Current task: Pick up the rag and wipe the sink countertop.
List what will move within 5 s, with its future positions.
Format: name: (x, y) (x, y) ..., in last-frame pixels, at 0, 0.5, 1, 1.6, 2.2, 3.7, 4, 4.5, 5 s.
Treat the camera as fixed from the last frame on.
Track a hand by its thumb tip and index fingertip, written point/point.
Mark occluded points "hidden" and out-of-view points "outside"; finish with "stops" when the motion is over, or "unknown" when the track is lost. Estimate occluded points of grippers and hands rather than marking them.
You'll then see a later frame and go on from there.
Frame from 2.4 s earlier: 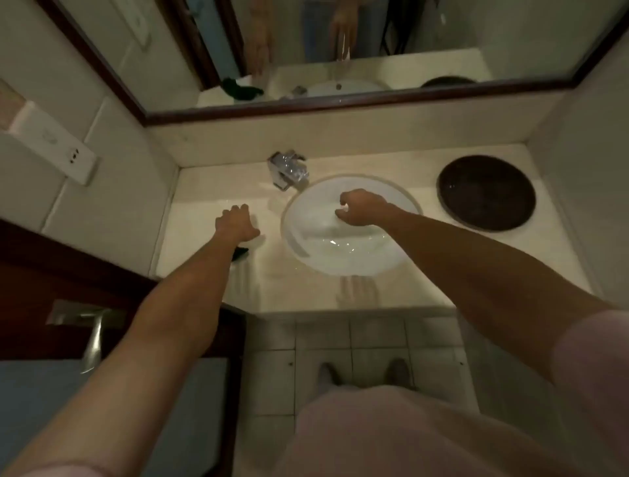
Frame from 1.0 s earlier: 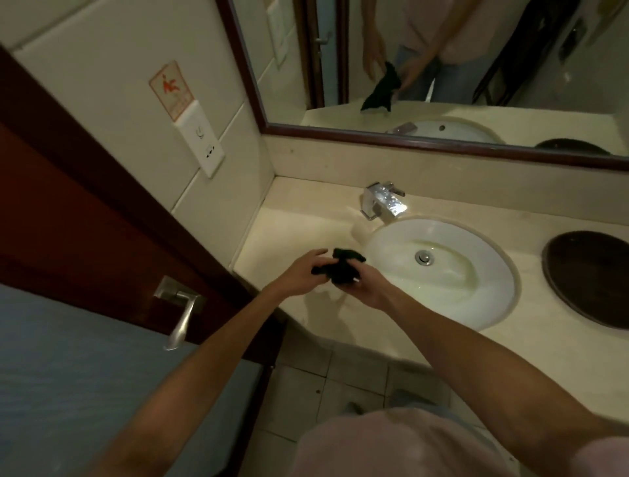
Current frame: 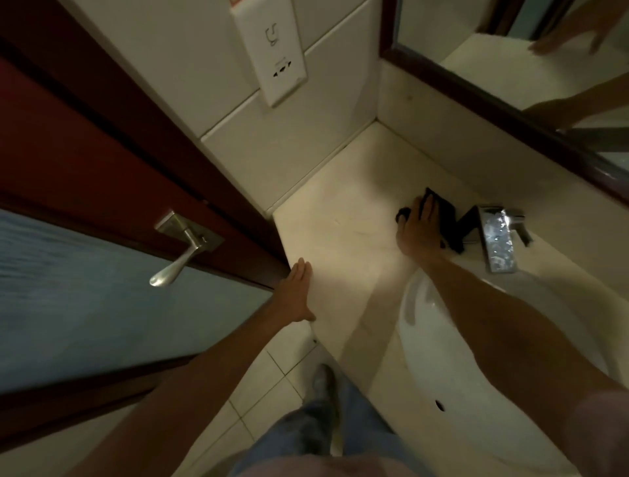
dark green rag: (437, 217) (362, 270) (422, 406) outside outside (521, 259) (523, 248) (421, 236) (374, 336)
left hand: (318, 320)/(306, 261) (314, 324)/(305, 262) (356, 372)/(372, 310) (441, 437)/(454, 347) (449, 422)/(421, 326) (378, 311)/(377, 270) (366, 312)/(372, 273) (348, 299)/(372, 272) (358, 306)/(379, 278)
right hand: (404, 219)/(421, 205) (338, 305)/(334, 282) (386, 418)/(402, 389) outside (570, 466)/(613, 463) (496, 259)/(514, 227) (499, 253)/(504, 243) (429, 237)/(436, 221) (381, 359)/(380, 329)

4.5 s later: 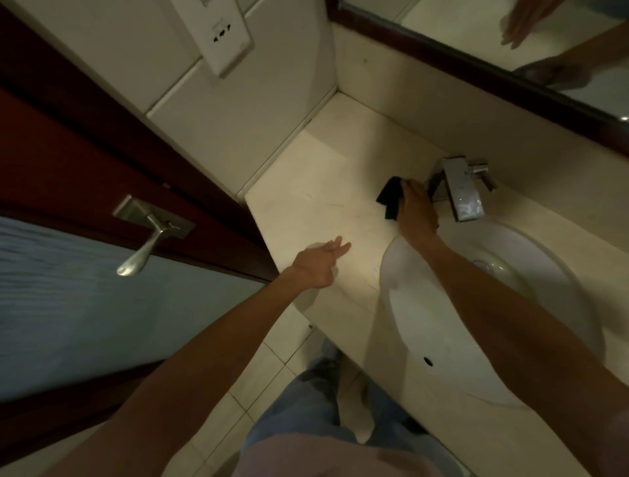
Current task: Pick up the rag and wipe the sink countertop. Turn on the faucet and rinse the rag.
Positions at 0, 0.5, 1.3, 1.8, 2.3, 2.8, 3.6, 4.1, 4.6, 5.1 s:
dark green rag: (392, 198) (355, 299) (593, 376) (548, 249) (470, 205) (472, 265) (439, 244) (450, 242) (463, 260) (439, 242)
left hand: (328, 269)/(348, 240) (338, 274)/(356, 244) (430, 377)/(420, 372) (484, 219)/(467, 174) (481, 216)/(456, 195) (495, 189)/(504, 184) (491, 157)/(495, 147) (447, 216)/(458, 230) (463, 248)/(455, 247) (443, 240)/(440, 238)
right hand: (401, 198)/(406, 182) (366, 324)/(362, 295) (569, 408)/(592, 379) (549, 270)/(565, 241) (461, 210)/(455, 189) (485, 248)/(478, 251) (477, 220)/(459, 247) (445, 213)/(433, 222) (484, 267)/(482, 266) (456, 234)/(441, 239)

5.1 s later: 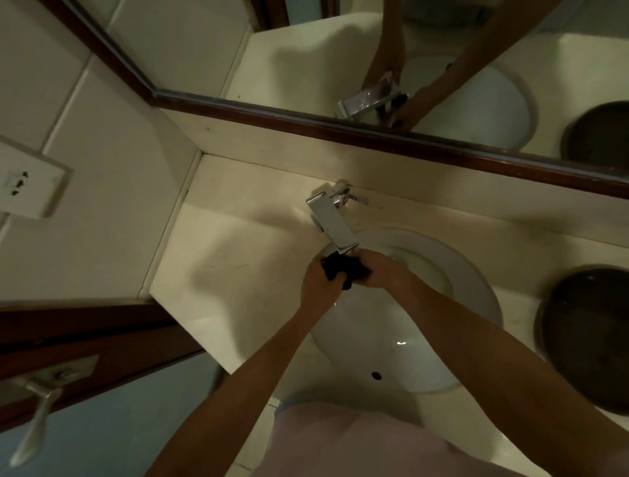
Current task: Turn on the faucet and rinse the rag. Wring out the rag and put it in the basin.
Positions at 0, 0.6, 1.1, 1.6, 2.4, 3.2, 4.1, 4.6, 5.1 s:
dark green rag: (343, 268) (345, 263) (404, 301) (418, 308) (395, 290) (399, 265) (409, 277) (397, 260) (406, 276)
chrome faucet handle: (349, 196) (365, 200) (348, 195) stops
left hand: (341, 270)/(339, 267) (370, 209)/(365, 215) (411, 286)/(404, 263) (429, 330)/(414, 325) (392, 283)/(391, 290) (385, 269)/(384, 263) (422, 304)/(427, 286) (383, 260)/(376, 254) (418, 302)/(403, 288)
right hand: (356, 252)/(347, 259) (345, 248)/(339, 249) (395, 274)/(384, 292) (413, 288)/(422, 298) (400, 260)/(401, 278) (411, 258)/(406, 271) (429, 231)/(429, 240) (406, 251)/(404, 265) (420, 250)/(419, 274)

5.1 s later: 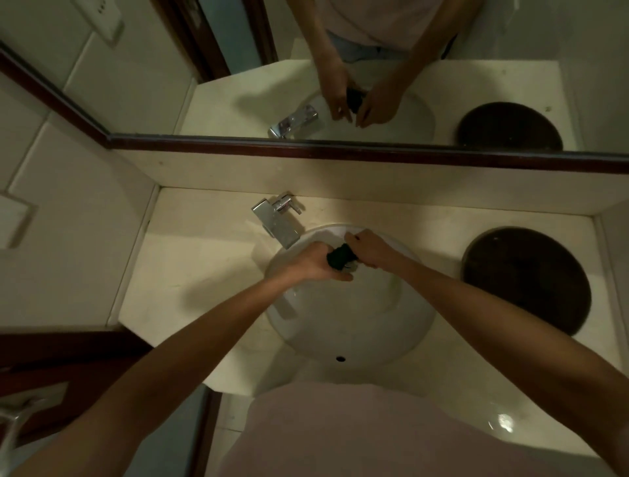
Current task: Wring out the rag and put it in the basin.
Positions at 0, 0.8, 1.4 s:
dark green rag: (341, 257) (331, 259) (349, 296)
left hand: (352, 275)/(340, 268) (343, 287)/(332, 270) (327, 281)/(330, 275)
right hand: (349, 233)/(352, 254) (335, 244)/(340, 243) (352, 302)/(351, 307)

